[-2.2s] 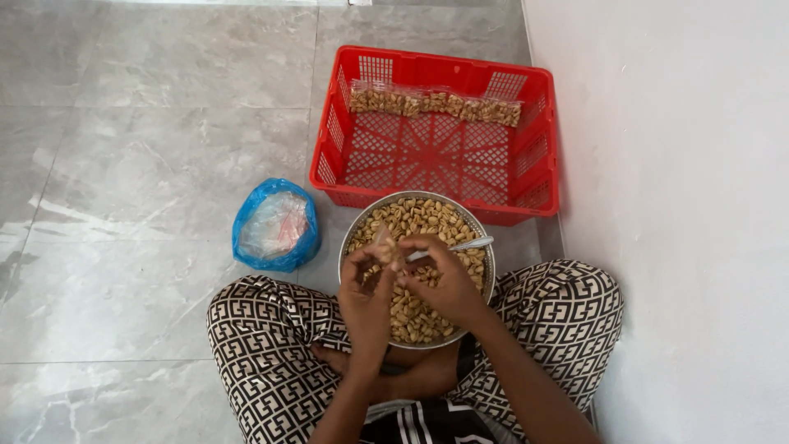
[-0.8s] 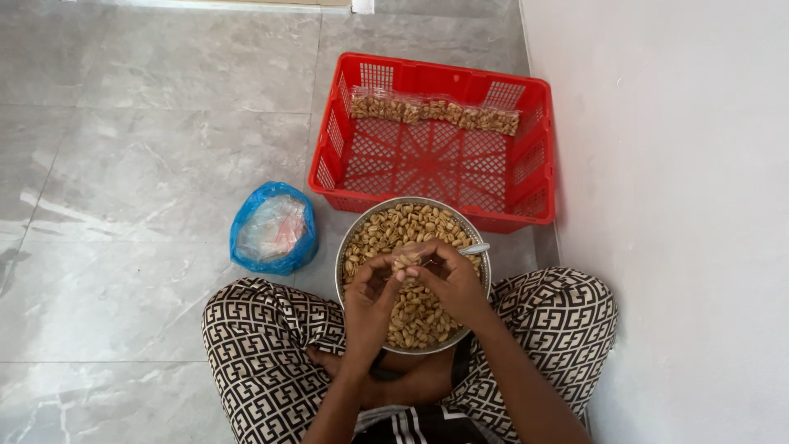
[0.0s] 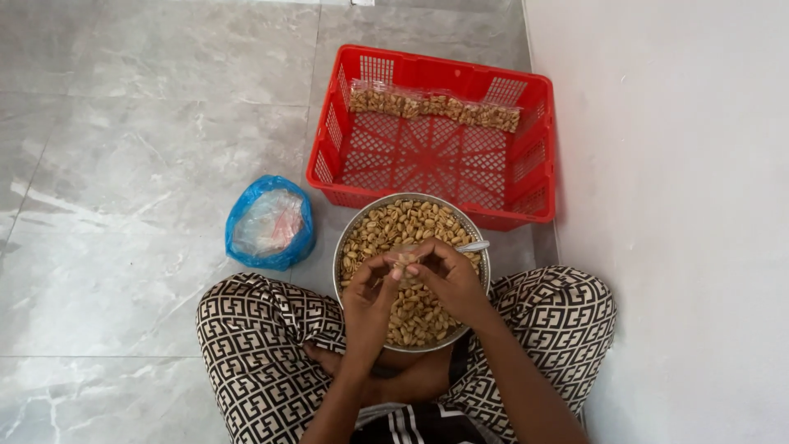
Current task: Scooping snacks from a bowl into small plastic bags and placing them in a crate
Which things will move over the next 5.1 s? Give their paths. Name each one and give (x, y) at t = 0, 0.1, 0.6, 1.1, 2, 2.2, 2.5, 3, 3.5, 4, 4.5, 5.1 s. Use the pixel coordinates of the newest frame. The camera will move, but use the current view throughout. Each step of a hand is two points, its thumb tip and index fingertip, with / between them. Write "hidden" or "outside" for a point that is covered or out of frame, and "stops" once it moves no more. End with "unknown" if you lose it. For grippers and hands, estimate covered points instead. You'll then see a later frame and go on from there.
small clear plastic bag of snacks: (404, 261) (402, 261) (408, 266) (413, 263) (417, 263) (414, 262) (413, 262) (392, 259) (396, 260) (388, 255) (403, 254) (397, 255)
left hand: (399, 268)/(400, 259) (402, 266)/(402, 256) (393, 264)/(398, 256) (395, 259)/(400, 262) (408, 262)/(408, 261) (407, 263)/(410, 260) (423, 275)/(420, 266) (397, 272)/(392, 256) (393, 272)/(388, 257) (390, 267)/(384, 257) (396, 267)/(387, 251) (392, 268)/(390, 257)
right hand: (410, 266)/(415, 261) (408, 269)/(412, 259) (420, 257)/(423, 258) (422, 250)/(426, 251) (427, 247)/(431, 251) (426, 248)/(429, 252) (429, 245)/(431, 248) (398, 267)/(395, 249) (400, 273)/(403, 258) (402, 268)/(408, 250) (402, 266)/(400, 245) (406, 273)/(412, 261)

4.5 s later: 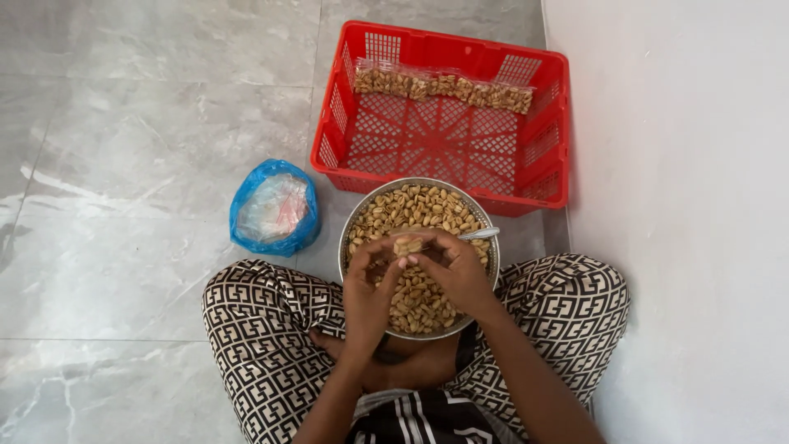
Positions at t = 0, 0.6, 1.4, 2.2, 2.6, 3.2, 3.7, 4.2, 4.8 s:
small clear plastic bag of snacks: (409, 243) (403, 244) (406, 248) (419, 239) (412, 244) (418, 250) (429, 259) (430, 254) (422, 254)
left hand: (402, 257)/(392, 240) (398, 258)/(396, 246) (402, 264)/(396, 244) (406, 252)/(399, 236) (396, 251)/(399, 242) (413, 258)/(409, 248) (425, 243)/(421, 248) (409, 239)/(421, 246) (404, 238)/(420, 245)
right hand: (408, 256)/(406, 234) (412, 263)/(418, 251) (411, 264)/(413, 249) (409, 250)/(410, 231) (412, 257)/(417, 242) (437, 232)/(433, 230) (433, 237)/(432, 248) (440, 230)/(439, 243) (422, 231)/(420, 239)

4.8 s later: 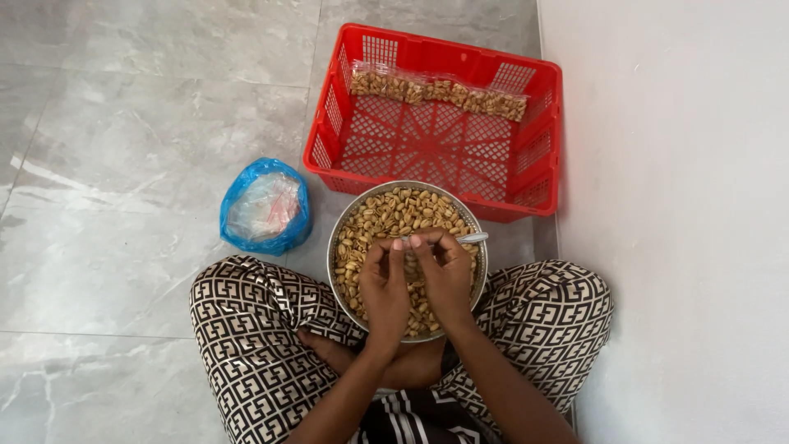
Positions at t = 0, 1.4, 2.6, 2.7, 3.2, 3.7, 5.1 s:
small clear plastic bag of snacks: (412, 259) (408, 254) (408, 260) (408, 259) (405, 260) (404, 255) (391, 240)
left hand: (395, 242)/(411, 250) (387, 236)/(405, 240) (386, 235)/(404, 237) (386, 236)/(404, 237) (382, 236)/(401, 236) (379, 238)/(397, 235) (375, 241)/(371, 225)
right hand: (413, 236)/(411, 244) (419, 232)/(404, 231) (410, 238)/(401, 234) (412, 237)/(402, 235) (410, 238)/(400, 233) (416, 237)/(399, 237) (397, 243)/(394, 232)

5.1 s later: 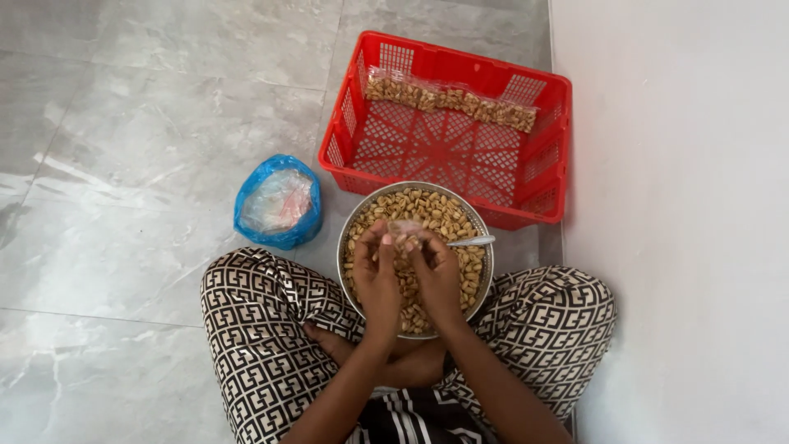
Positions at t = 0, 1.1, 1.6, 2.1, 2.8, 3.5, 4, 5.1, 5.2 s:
small clear plastic bag of snacks: (404, 237) (409, 254) (389, 247) (400, 260) (396, 304) (397, 284) (387, 250) (407, 243) (409, 244)
left hand: (389, 236)/(386, 222) (398, 239)/(408, 241) (364, 237)/(376, 240) (375, 247)/(383, 272) (365, 292)/(371, 325) (377, 251)/(381, 277) (388, 222)/(386, 230) (391, 212)/(394, 232) (392, 213)/(395, 233)
right hand: (410, 241)/(407, 230) (419, 238)/(410, 250) (391, 256)/(390, 245) (412, 237)/(402, 251) (409, 285)/(416, 306) (386, 282)/(406, 276) (388, 269)/(375, 290) (420, 236)/(408, 264) (431, 237)/(410, 266)

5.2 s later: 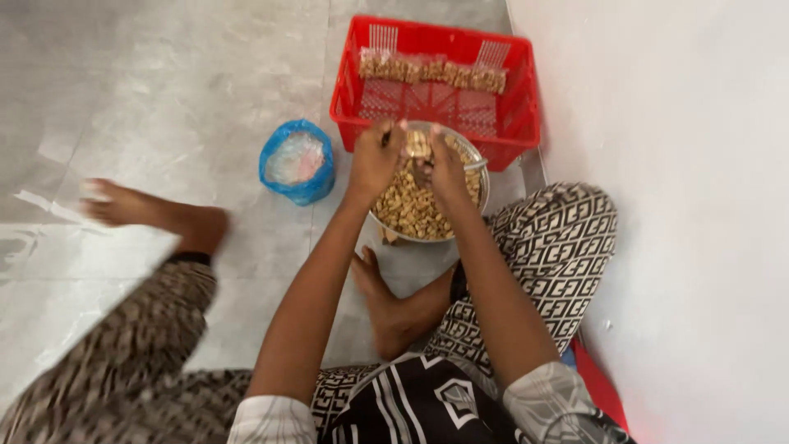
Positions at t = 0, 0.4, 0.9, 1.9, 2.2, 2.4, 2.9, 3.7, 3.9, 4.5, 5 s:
small clear plastic bag of snacks: (418, 143) (416, 140) (417, 130) (439, 145) (432, 132) (428, 132) (430, 152) (423, 160) (422, 163) (445, 154) (461, 137)
left hand: (401, 122)/(405, 142) (404, 122)/(406, 142) (404, 108)/(405, 127) (428, 118)/(431, 139) (416, 107)/(418, 133) (412, 109)/(414, 133) (410, 135)/(415, 156) (404, 140)/(408, 162) (403, 136)/(409, 162) (434, 130)/(431, 134) (450, 132)/(450, 138)
right hand: (436, 123)/(420, 161) (432, 126)/(428, 160) (431, 111)/(432, 140) (449, 137)/(446, 159) (439, 121)/(448, 155) (428, 128)/(434, 157) (443, 123)/(444, 152) (437, 150)/(437, 181) (433, 148)/(433, 172) (438, 165)/(427, 159) (438, 123)/(450, 152)

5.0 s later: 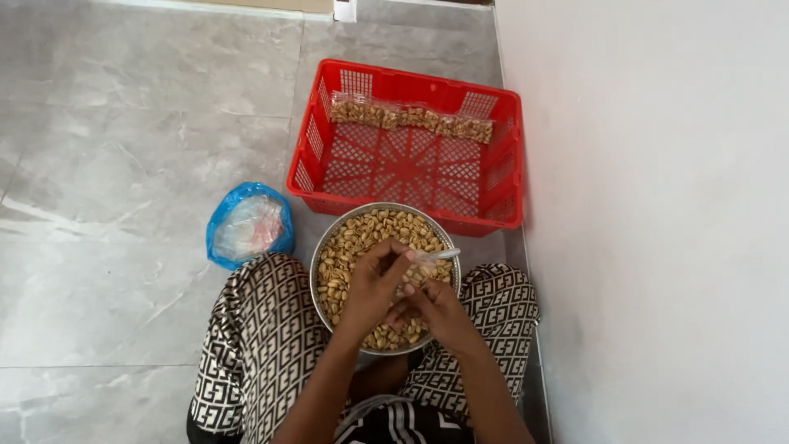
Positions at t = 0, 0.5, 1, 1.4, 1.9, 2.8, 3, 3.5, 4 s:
small clear plastic bag of snacks: (419, 275) (406, 274) (385, 279) stops
left hand: (411, 255)/(410, 260) (402, 255)/(401, 259) (382, 259)/(377, 265) (376, 262)/(371, 269) (379, 266)/(374, 272) (375, 264)/(381, 272) (376, 269)/(384, 275) (368, 266)/(382, 274) (368, 265)/(382, 271)
right hand: (388, 273)/(401, 310) (376, 283)/(384, 323) (357, 287)/(379, 323) (359, 300)/(360, 329) (369, 288)/(364, 326) (392, 269)/(390, 264) (388, 268)/(387, 274) (394, 267)/(384, 270) (398, 266)/(385, 271)

